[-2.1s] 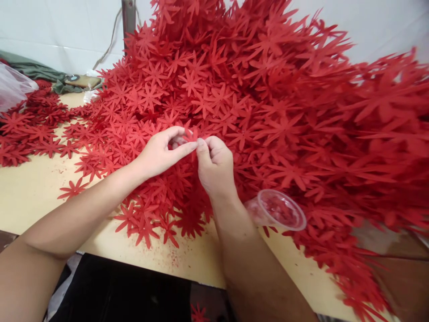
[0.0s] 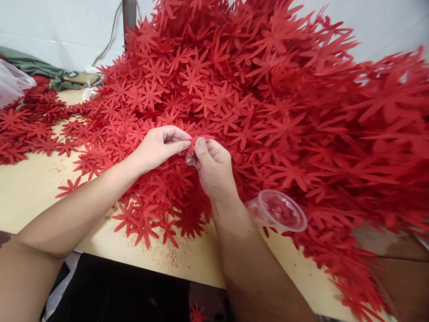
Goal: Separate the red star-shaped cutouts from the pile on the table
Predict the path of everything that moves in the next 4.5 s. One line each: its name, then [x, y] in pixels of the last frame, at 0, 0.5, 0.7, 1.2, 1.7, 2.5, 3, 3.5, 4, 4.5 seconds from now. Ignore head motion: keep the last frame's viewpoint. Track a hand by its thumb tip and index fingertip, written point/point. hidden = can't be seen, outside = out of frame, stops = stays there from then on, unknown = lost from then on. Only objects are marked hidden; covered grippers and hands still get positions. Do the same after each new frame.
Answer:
left hand: [196, 144]/[188, 142] [187, 144]/[184, 145] [189, 144]/[181, 145] [193, 138]/[180, 144] [192, 146]/[187, 141] [193, 146]/[197, 136] [199, 147]/[197, 140] [187, 144]/[188, 146] [181, 138]/[188, 135] [184, 142]/[189, 147]
right hand: [200, 136]/[194, 151] [184, 143]/[190, 149] [184, 142]/[190, 150] [186, 145]/[191, 150] [193, 140]/[190, 148] [193, 139]/[195, 146] [197, 135]/[202, 158] [214, 130]/[191, 156] [191, 151]/[184, 148] [188, 147]/[186, 155]

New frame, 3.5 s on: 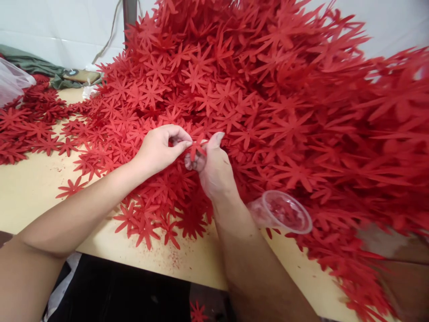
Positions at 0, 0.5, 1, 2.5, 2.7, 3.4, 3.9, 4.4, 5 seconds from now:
red star-shaped cutout stack: [197, 146] [190, 139] [191, 144] [200, 137] [200, 136] [195, 144] [194, 141] [201, 140] hidden
left hand: [188, 143]/[189, 146] [182, 137]/[190, 135] [186, 142]/[191, 146] [194, 134]/[185, 141] [194, 133]/[189, 134] [190, 146]/[195, 148] [187, 141]/[187, 143] [160, 117]/[157, 122] [88, 160]/[90, 152]
right hand: [217, 130]/[193, 156] [194, 151]/[186, 148] [190, 147]/[187, 155] [200, 138]/[198, 147] [201, 137]/[198, 152] [202, 135]/[195, 154] [189, 145]/[193, 153] [197, 144]/[205, 155] unknown

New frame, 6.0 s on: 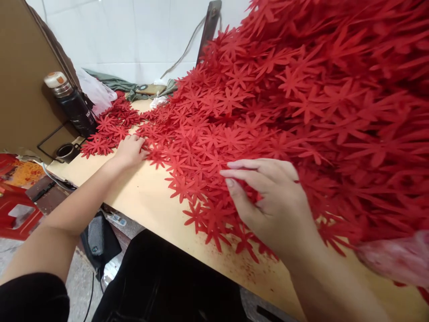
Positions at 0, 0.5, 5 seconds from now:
black mug: [67, 153] [67, 153] [59, 148]
left hand: [148, 152]/[144, 144] [151, 155]/[151, 150] [76, 153]/[57, 139]
right hand: [228, 180]/[220, 176] [230, 197]/[222, 192] [236, 177]/[239, 173]

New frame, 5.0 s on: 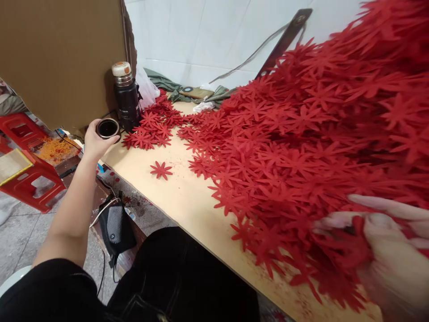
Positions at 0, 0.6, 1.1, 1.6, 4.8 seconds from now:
red star-shaped cutout stack: [355, 240] outside hidden hidden hidden
black mug: [108, 131] [260, 188] hidden hidden hidden
left hand: [119, 138]/[104, 121] [356, 268]/[394, 203] unknown
right hand: [344, 204]/[337, 199] [418, 267]/[390, 261] unknown

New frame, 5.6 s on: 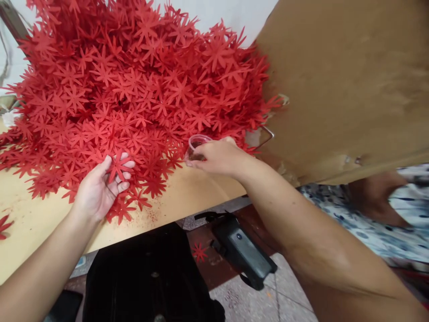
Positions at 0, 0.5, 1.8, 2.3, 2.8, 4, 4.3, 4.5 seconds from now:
red star-shaped cutout stack: [118, 166] [119, 165] hidden hidden hidden hidden [99, 144] [102, 135]
clear plastic cup: [197, 146] [195, 155] stops
left hand: [111, 158]/[127, 156] [105, 154]/[126, 153] [94, 134]/[116, 121] unknown

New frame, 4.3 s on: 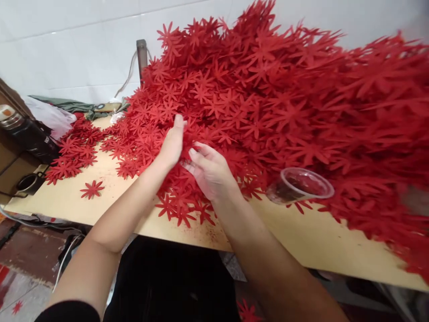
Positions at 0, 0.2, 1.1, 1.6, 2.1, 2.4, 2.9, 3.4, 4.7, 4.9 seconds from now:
red star-shaped cutout stack: [186, 145] [193, 138] [185, 141] [190, 134] [185, 138] [182, 138] [193, 134] [189, 138] [204, 129] [205, 129]
red star-shaped cutout: hidden hidden hidden hidden hidden hidden [162, 140] [170, 140] [173, 131] [172, 133]
left hand: [183, 114]/[193, 121] [191, 130]/[189, 134] [187, 128]/[182, 150] [186, 134]/[182, 138] [182, 136]/[175, 140] [174, 136]/[170, 140] [160, 140]/[159, 138] [189, 142]/[183, 146] [173, 131]/[170, 138] [175, 132]/[170, 138]
right hand: [188, 149]/[192, 144] [192, 141]/[198, 141] [179, 145]/[180, 145] [189, 135]/[201, 143] [187, 139]/[196, 145] [186, 141]/[193, 143] [191, 135]/[200, 147] [186, 140]/[193, 142] [199, 131]/[209, 129] [202, 127]/[206, 134]

